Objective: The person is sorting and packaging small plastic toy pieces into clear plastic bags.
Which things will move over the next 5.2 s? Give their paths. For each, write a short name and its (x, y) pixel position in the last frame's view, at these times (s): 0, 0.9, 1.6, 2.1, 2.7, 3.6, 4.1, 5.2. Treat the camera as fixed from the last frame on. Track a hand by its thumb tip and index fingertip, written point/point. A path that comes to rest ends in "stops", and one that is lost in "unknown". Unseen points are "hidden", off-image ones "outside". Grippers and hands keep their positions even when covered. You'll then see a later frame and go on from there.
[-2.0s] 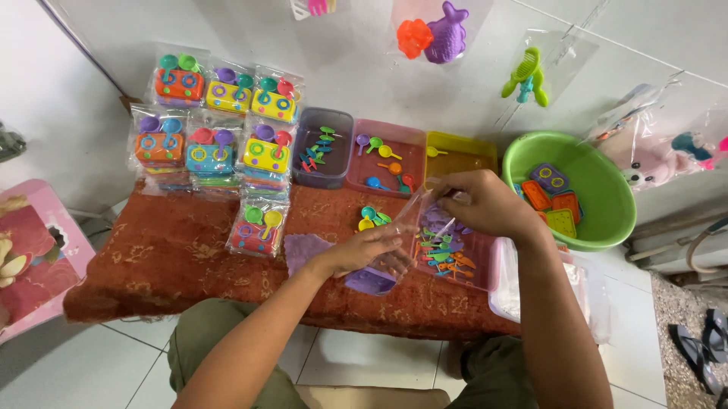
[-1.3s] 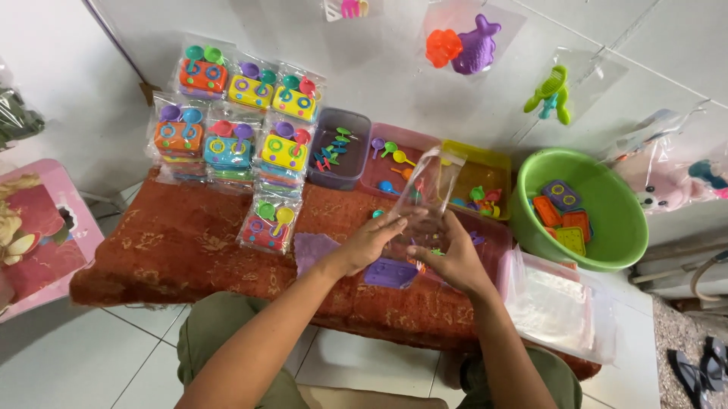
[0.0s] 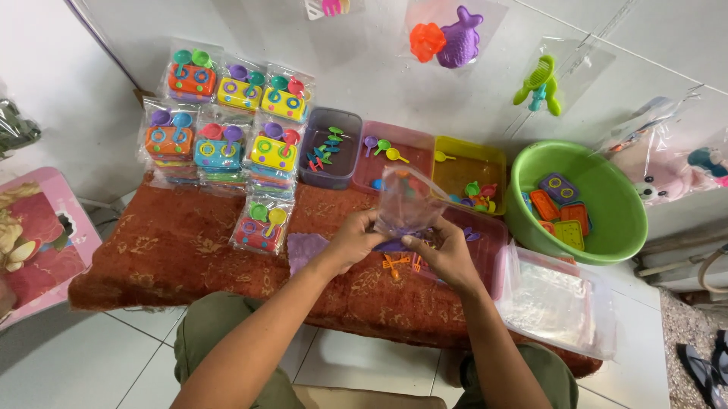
clear plastic bag: (407, 207) (443, 191) (435, 185) (432, 183) (433, 183) (443, 205) (450, 194) (345, 159)
purple toy stove: (394, 243) (402, 237) (397, 233) (397, 235) (398, 233) (397, 234) (403, 231) (337, 222)
left hand: (399, 239)/(401, 223) (395, 238)/(400, 226) (393, 235)/(399, 227) (399, 241)/(404, 227) (397, 241)/(401, 228) (399, 242)/(404, 230) (398, 237)/(402, 222) (332, 177)/(342, 168)
right hand: (402, 244)/(408, 228) (414, 225)/(413, 226) (411, 229)/(413, 232) (405, 238)/(409, 232) (407, 224)/(404, 225) (402, 234)/(408, 234) (415, 230)/(419, 229) (380, 241)/(384, 232)

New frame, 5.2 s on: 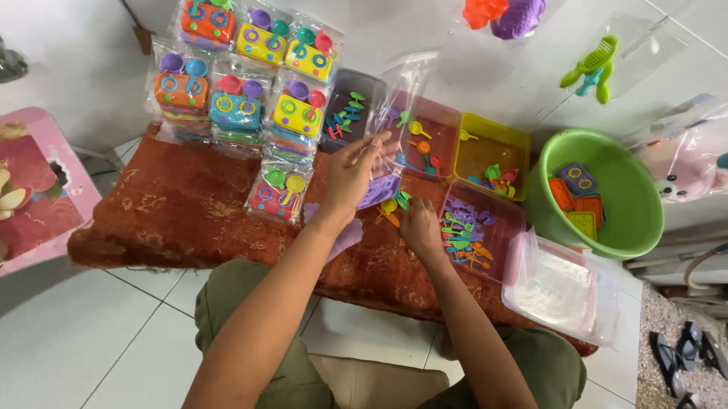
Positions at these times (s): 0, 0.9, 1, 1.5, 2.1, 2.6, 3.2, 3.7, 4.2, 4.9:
clear plastic bag: (395, 123) (390, 119) (391, 121) (416, 159) (453, 222) (450, 216) (452, 206) (457, 210) (476, 201) (462, 174)
purple toy stove: (379, 191) (375, 192) (375, 192) (385, 225) (409, 258) (416, 249) (423, 246) (430, 245) (432, 244) (436, 232)
pair of green toy utensils: (402, 200) (437, 187) (443, 185) (475, 173) (497, 190) (474, 202) (455, 201) (448, 199) (472, 198) (442, 211)
left hand: (380, 142)/(389, 132) (375, 137)/(384, 131) (377, 136)/(385, 131) (403, 171)/(402, 171) (443, 230)/(446, 229) (442, 233)/(449, 225) (442, 224)/(451, 218) (443, 225)/(452, 216) (418, 247)/(426, 239) (427, 227)/(435, 214)
right hand: (404, 212)/(408, 204) (399, 215)/(399, 210) (398, 215)/(398, 208) (485, 182)/(489, 174) (506, 198)/(513, 187) (485, 207)/(484, 194) (475, 197)/(474, 182) (464, 194)/(456, 194) (494, 190)/(479, 189) (455, 220)/(457, 200)

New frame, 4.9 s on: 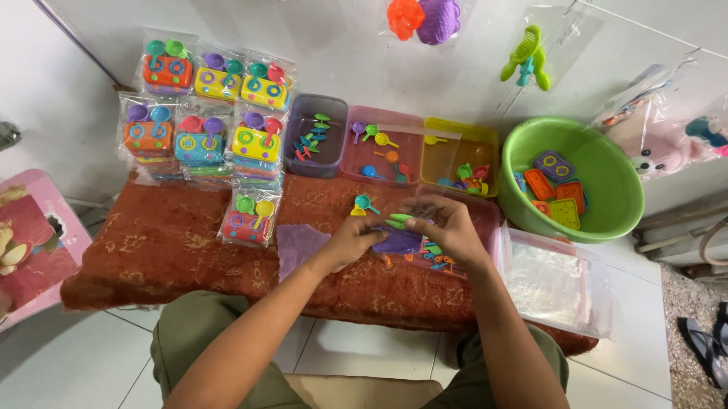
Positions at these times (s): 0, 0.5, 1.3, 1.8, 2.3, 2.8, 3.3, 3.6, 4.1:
clear plastic bag: (412, 182) (420, 170) (407, 173) (385, 190) (332, 175) (323, 149) (330, 146) stops
purple toy stove: (396, 241) (393, 227) (391, 226) (375, 244) (325, 206) (318, 200) (323, 199) hidden hidden
pair of green toy utensils: (399, 220) (398, 219) (392, 230) (374, 245) (321, 212) hidden hidden hidden hidden
bunch of orange toy utensils: (386, 254) (386, 254) (386, 254) (386, 254) (386, 254) (386, 254) (377, 251) (372, 249) (357, 243)
left hand: (390, 237)/(397, 224) (374, 232)/(389, 220) (383, 239)/(390, 225) (371, 201)/(376, 196) (318, 166)/(330, 168) (313, 161)/(328, 160) (318, 162)/(333, 161) stops
right hand: (406, 227)/(408, 207) (409, 213)/(403, 217) (408, 214)/(408, 206) (388, 221)/(392, 207) (380, 261)/(379, 252) (364, 248)/(364, 241) (357, 230)/(359, 230) (362, 235)/(368, 236) (370, 227)/(376, 237)

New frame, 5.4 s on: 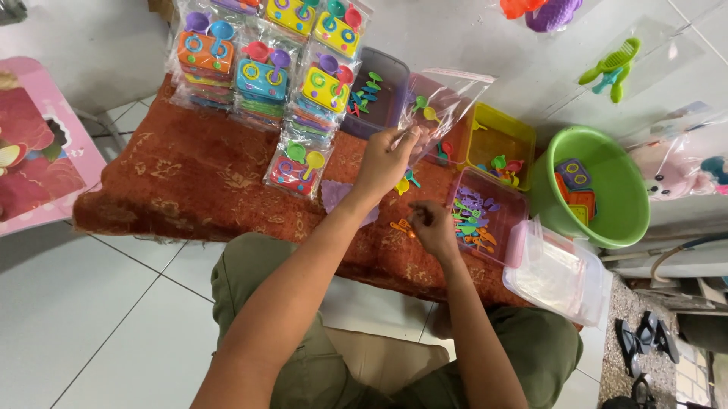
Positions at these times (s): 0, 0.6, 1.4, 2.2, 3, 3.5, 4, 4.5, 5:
clear plastic bag: (438, 114) (437, 110) (441, 113) (446, 119) (445, 129) (444, 125) (440, 127) (439, 126) (435, 133)
purple toy stove: hidden hidden hidden hidden hidden (415, 174) (409, 180) (407, 178) (405, 186)
bunch of orange toy utensils: (403, 227) (400, 223) (395, 229) (412, 223) (403, 224) (407, 230) (408, 228) (405, 228) (450, 190)
right hand: (412, 217)/(409, 206) (413, 221)/(410, 215) (398, 227)/(399, 226) (414, 226)/(417, 230) (411, 234)/(410, 214) (416, 240)/(416, 232) (416, 240)/(417, 232) (413, 240)/(414, 238) (466, 199)/(466, 192)

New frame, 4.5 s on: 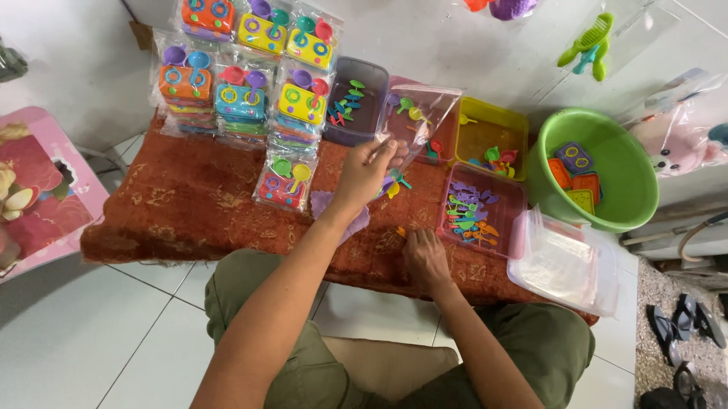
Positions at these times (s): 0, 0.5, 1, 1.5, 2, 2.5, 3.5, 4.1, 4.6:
clear plastic bag: (412, 130) (409, 137) (428, 184) (442, 189) (443, 212) (446, 214) (447, 193) (468, 179) (475, 177)
purple toy stove: (387, 183) (385, 191) (398, 225) (404, 226) (416, 236) (416, 236) (427, 236) (436, 230) (433, 227)
pair of green toy utensils: hidden (379, 197) (392, 228) (399, 230) (408, 241) (407, 239) (425, 239) (430, 233) (427, 232)
bunch of orange toy utensils: (402, 232) (438, 190) (497, 154) (491, 166) (449, 202) (453, 209) (451, 183) (472, 168) (478, 176)
left hand: (396, 143)/(403, 144) (397, 145)/(402, 145) (431, 189)/(430, 188) (432, 201)/(433, 196) (446, 219)/(443, 197) (443, 215)/(445, 209) (445, 201)/(447, 189) (439, 229)/(446, 216) (437, 226)/(445, 213)
right hand: (410, 243)/(411, 241) (454, 198)/(453, 191) (508, 161)/(518, 148) (497, 179)/(498, 164) (468, 203)/(470, 199) (464, 200)/(458, 198) (459, 182)/(464, 179) (481, 169)/(485, 153) (493, 165)/(487, 161)

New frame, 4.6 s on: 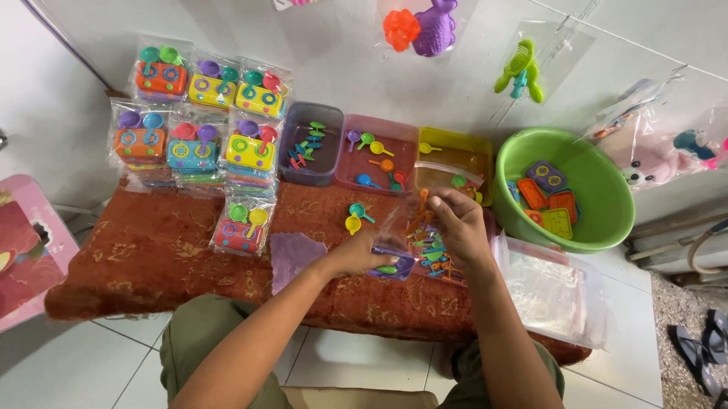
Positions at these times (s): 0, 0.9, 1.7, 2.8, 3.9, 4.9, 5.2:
clear plastic bag: (423, 211) (407, 194) (399, 188) (421, 191) (397, 177) (401, 182) (396, 196)
purple toy stove: (392, 264) (390, 246) (386, 247) (386, 252) (384, 236) stops
pair of green toy utensils: (387, 269) (388, 251) (387, 247) (386, 251) (386, 238) stops
bunch of orange toy utensils: (421, 211) (397, 217) (391, 219) (396, 239) (394, 230) (402, 242) (395, 238)
left hand: (395, 262)/(404, 248) (395, 242)/(393, 236) (383, 231)/(383, 234) (384, 242)/(391, 240) (380, 209)/(373, 220) (393, 223)/(392, 216) (391, 218)/(389, 219)
right hand: (433, 199)/(428, 196) (410, 224)/(414, 213) (414, 224)/(415, 210) (402, 237)/(401, 218) (410, 225)/(410, 213) (407, 226)/(408, 216) (403, 227)/(404, 216)

